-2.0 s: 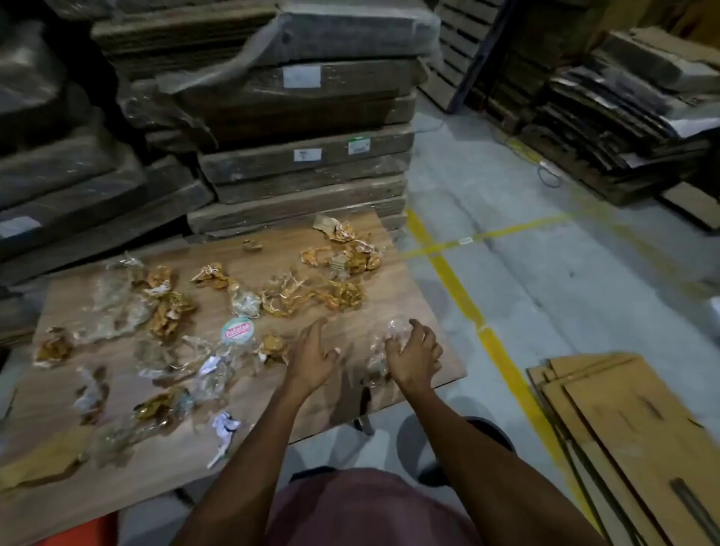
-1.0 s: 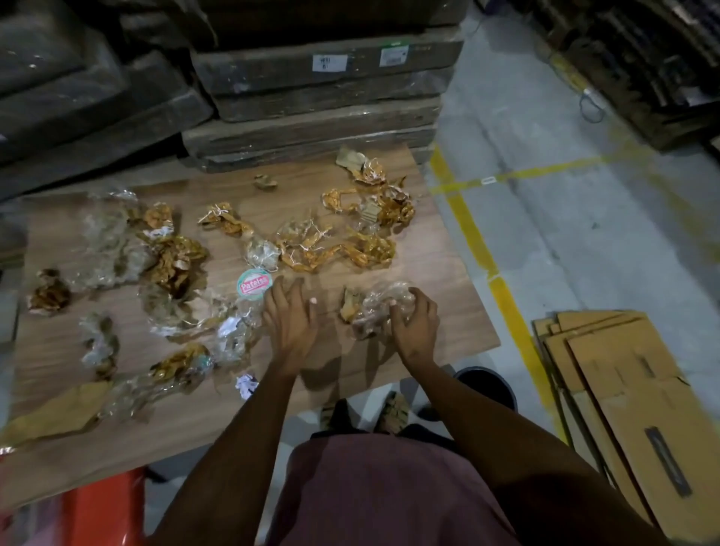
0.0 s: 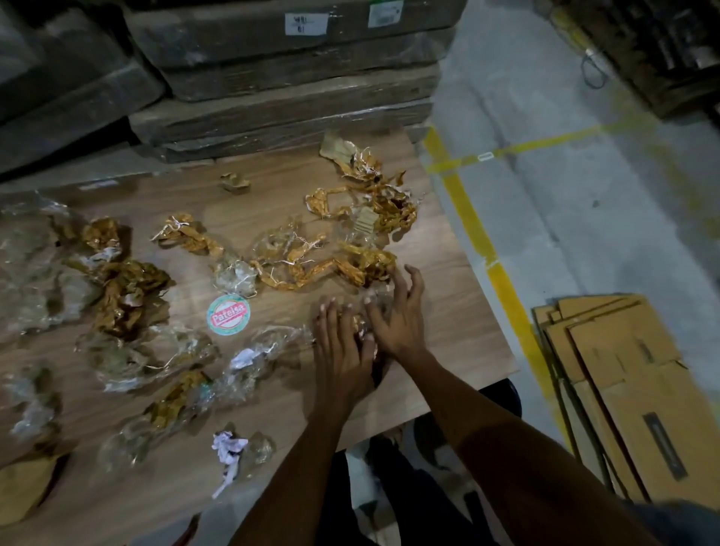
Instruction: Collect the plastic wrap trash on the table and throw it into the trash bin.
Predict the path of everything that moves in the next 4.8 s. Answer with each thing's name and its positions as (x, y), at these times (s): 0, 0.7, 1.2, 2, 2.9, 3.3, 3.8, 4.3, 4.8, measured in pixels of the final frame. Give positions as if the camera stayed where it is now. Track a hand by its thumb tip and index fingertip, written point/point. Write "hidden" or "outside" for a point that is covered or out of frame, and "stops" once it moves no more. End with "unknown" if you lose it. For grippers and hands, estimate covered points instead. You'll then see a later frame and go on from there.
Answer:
small wad of clear plastic and tape: (367, 321) (346, 332) (348, 322) (414, 345) (498, 398) (462, 402) stops
bunch of clear wrap with tape and white paper: (202, 392) (202, 392) (202, 392) (202, 392) (202, 392) (202, 392) (202, 392) (202, 392) (217, 395)
left hand: (367, 337)/(349, 310) (339, 330)/(340, 305) (343, 333)/(313, 292) (435, 399)/(431, 370) (545, 390)/(529, 399) (528, 403)/(515, 414) (514, 409)/(510, 407) (316, 408)/(326, 404) (216, 451)/(222, 435)
right hand: (371, 300)/(390, 272) (351, 317)/(340, 316) (342, 313)/(336, 305) (439, 382)/(439, 370) (546, 413)/(518, 411) (537, 414)/(518, 415) (537, 408)/(520, 406) (414, 386)/(415, 372) (232, 422)/(276, 364)

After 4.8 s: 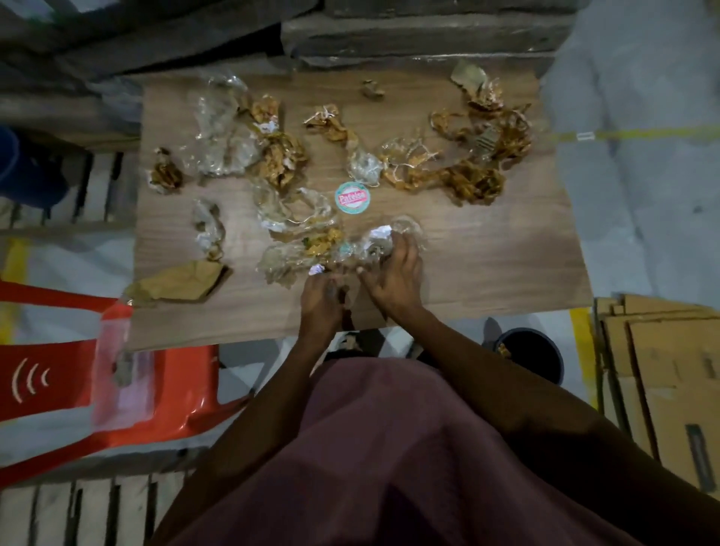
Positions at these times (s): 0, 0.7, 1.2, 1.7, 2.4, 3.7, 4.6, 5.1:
bunch of clear wrap with tape and white paper: (343, 250) (330, 256) (335, 266) (333, 267) (325, 243) (372, 265) (382, 258) (562, 289)
left hand: (336, 291)/(341, 281) (317, 252)/(278, 236) (320, 275)/(292, 256) (322, 260)/(304, 245) (320, 234)/(310, 226) (367, 242)/(361, 239) (380, 225)/(385, 220) (581, 266)/(579, 271)
right hand: (359, 266)/(394, 238) (348, 253)/(369, 228) (350, 294)/(357, 236) (335, 296)/(341, 249) (326, 245)/(320, 230) (373, 250)/(368, 251) (379, 232)/(374, 230) (579, 274)/(563, 269)

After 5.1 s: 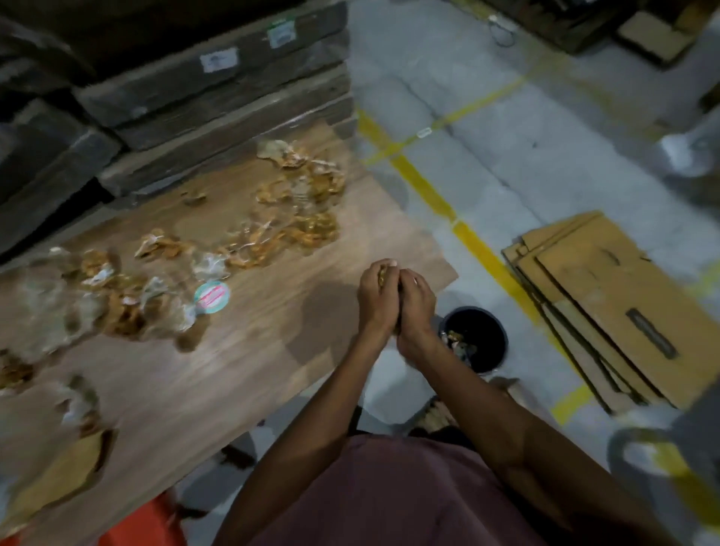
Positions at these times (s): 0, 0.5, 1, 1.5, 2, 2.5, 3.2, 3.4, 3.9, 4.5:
bunch of clear wrap with tape and white paper: (394, 290) (527, 303) (475, 334) (475, 335) (510, 324) hidden hidden hidden hidden hidden
left hand: (393, 266)/(400, 269) (523, 281)/(526, 289) (471, 315)/(469, 327) (472, 339)/(470, 339) (504, 320)/(506, 320) (380, 275)/(391, 277) (314, 234)/(280, 221) (329, 221)/(279, 203) (327, 210)/(288, 192) (328, 229)/(277, 200)
right hand: (399, 272)/(391, 273) (538, 290)/(520, 295) (486, 328)/(481, 329) (485, 339)/(489, 342) (516, 319)/(516, 314) (414, 265)/(413, 251) (332, 204)/(336, 195) (317, 173)/(325, 166) (299, 180)/(301, 171) (308, 198)/(297, 182)

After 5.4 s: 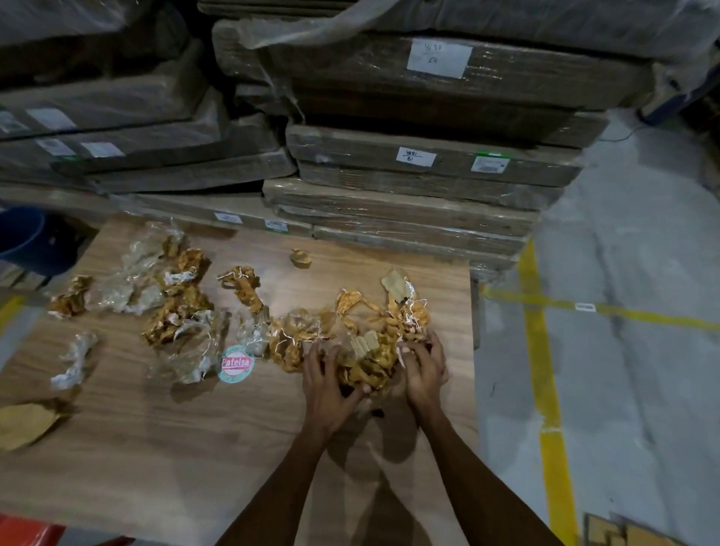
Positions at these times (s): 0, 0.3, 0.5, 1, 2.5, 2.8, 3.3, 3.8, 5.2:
bunch of brown tape with white string: (367, 351) (366, 353) (370, 358) (370, 352) (346, 360) (348, 354) (356, 367) (318, 374) outside
left hand: (369, 379)/(340, 345) (361, 350)/(356, 330) (356, 352)/(349, 335) (361, 351)/(356, 336) (327, 356)/(317, 315) (335, 346)/(327, 321) (342, 347)/(346, 330) (279, 361)/(298, 323) outside
right hand: (402, 349)/(396, 345) (373, 353)/(375, 355) (381, 350)/(375, 346) (386, 361)/(386, 341) (344, 358)/(359, 354) (346, 342)/(369, 322) (356, 346)/(356, 336) (306, 371)/(312, 344) outside

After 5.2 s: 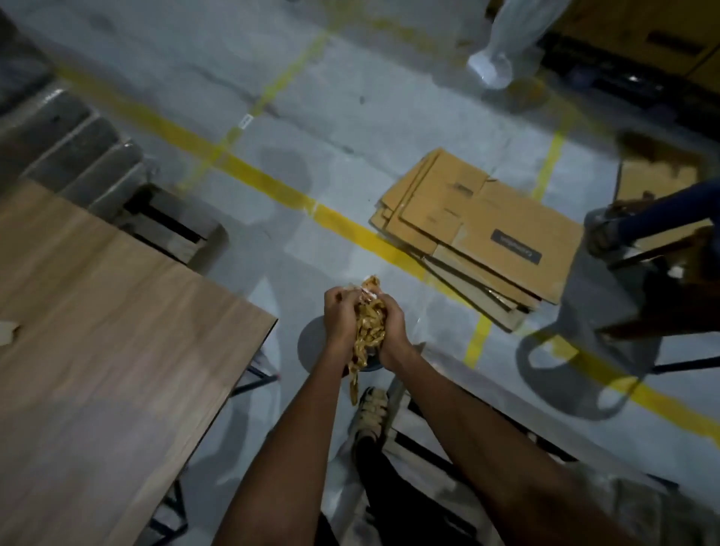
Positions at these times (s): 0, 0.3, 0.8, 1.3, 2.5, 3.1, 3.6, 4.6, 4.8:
bunch of brown tape with white string: (368, 323) (372, 329) (365, 331) (371, 340) stops
left hand: (357, 295)/(351, 294) (361, 307)/(363, 314) (350, 307)/(345, 311) (362, 312)/(357, 315) outside outside outside outside outside
right hand: (374, 293)/(356, 299) (377, 312)/(367, 316) (380, 316)/(370, 320) (382, 329)/(385, 326) (56, 424)/(41, 423) outside outside outside outside

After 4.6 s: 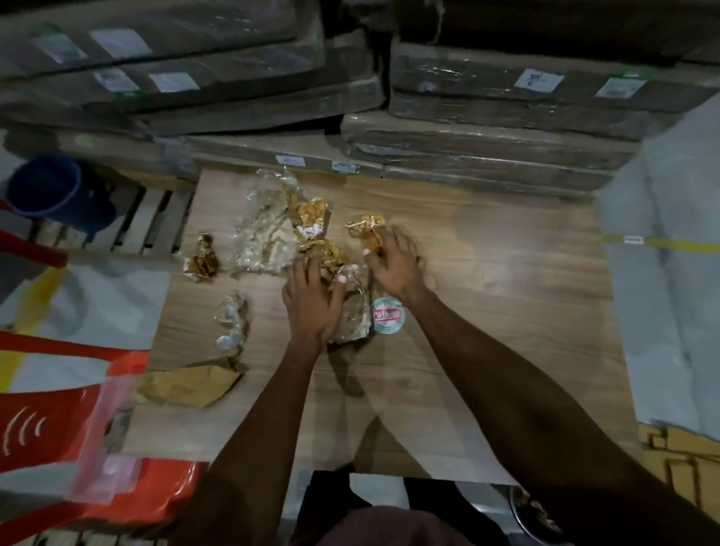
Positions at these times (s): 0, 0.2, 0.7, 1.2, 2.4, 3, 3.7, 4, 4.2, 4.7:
bunch of brown tape and clear wrap: (341, 276) (342, 284) (393, 296) (392, 305) (398, 295) (422, 303) (431, 299) (432, 304) stops
left hand: (339, 279)/(319, 259) (343, 298)/(332, 276) (376, 291)/(369, 268) (359, 306)/(348, 282) (383, 281)/(387, 273) (423, 288)/(416, 298) (442, 285)/(440, 276) (446, 284)/(443, 268) (436, 290)/(435, 255) (444, 286)/(471, 251)
right hand: (369, 253)/(378, 229) (350, 257)/(355, 241) (415, 271)/(414, 261) (420, 324)/(453, 298) (404, 311)/(427, 294) (440, 309)/(440, 300) (459, 298)/(452, 295) (461, 299)/(457, 296) (490, 310)/(493, 303) (414, 329)/(465, 307)

